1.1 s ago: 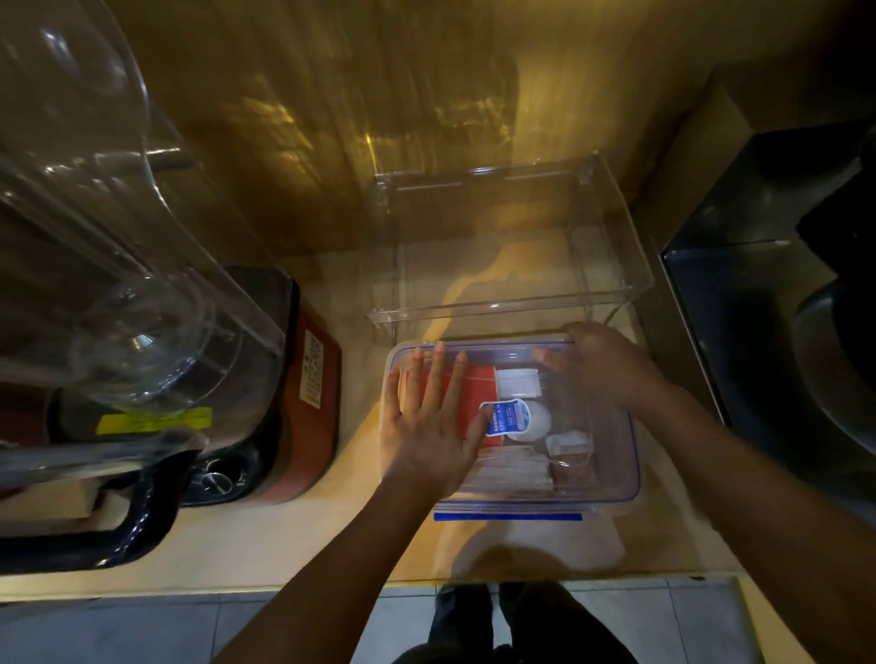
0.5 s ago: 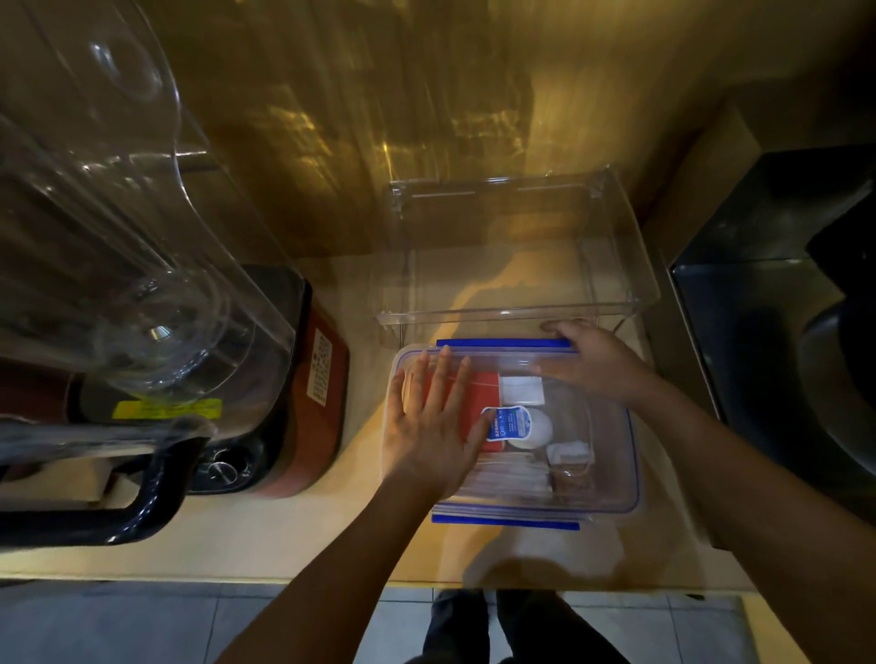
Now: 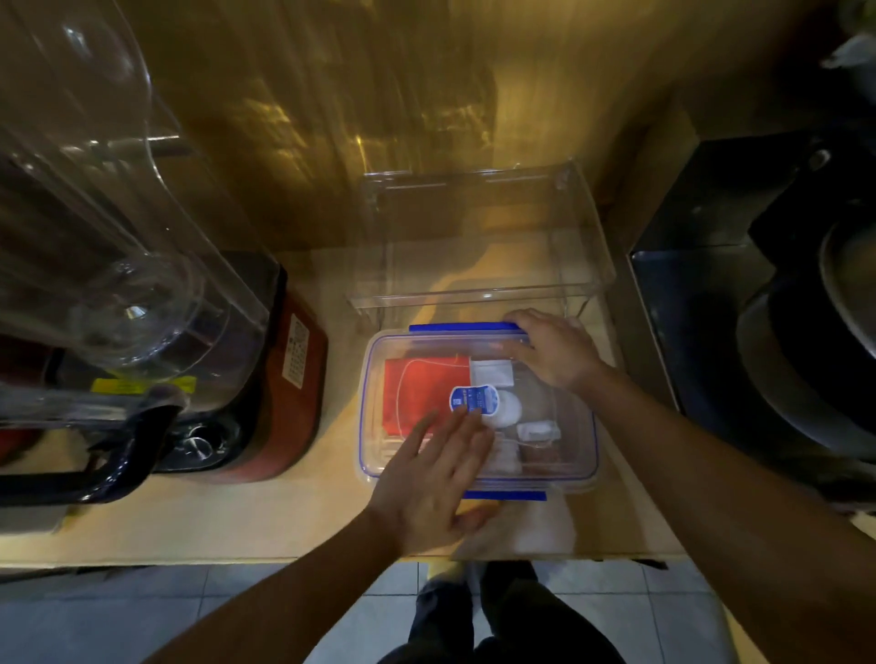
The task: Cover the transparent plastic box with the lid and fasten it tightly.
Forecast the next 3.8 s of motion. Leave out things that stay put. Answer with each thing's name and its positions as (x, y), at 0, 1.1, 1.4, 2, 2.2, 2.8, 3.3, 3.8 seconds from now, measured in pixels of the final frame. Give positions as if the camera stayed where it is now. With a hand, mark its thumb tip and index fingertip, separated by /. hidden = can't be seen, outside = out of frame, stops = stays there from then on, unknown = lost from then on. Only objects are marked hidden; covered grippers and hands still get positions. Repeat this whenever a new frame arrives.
clear plastic box with blue-clip lid: (478, 409) (478, 412) (481, 412) (479, 410) (479, 406) (478, 409) (484, 418) (497, 326)
left hand: (492, 494)/(481, 431) (486, 508)/(520, 453) (513, 498)/(552, 448) (517, 488)/(549, 453) (519, 486)/(553, 451) (397, 412)/(375, 388) (389, 412)/(382, 430) (341, 299)/(347, 323)
right hand: (491, 338)/(501, 315) (491, 342)/(498, 319) (453, 343)/(461, 320) (453, 336)/(452, 321) (453, 338)/(454, 315) (562, 368)/(557, 383) (577, 379)/(575, 395) (635, 283)/(619, 294)

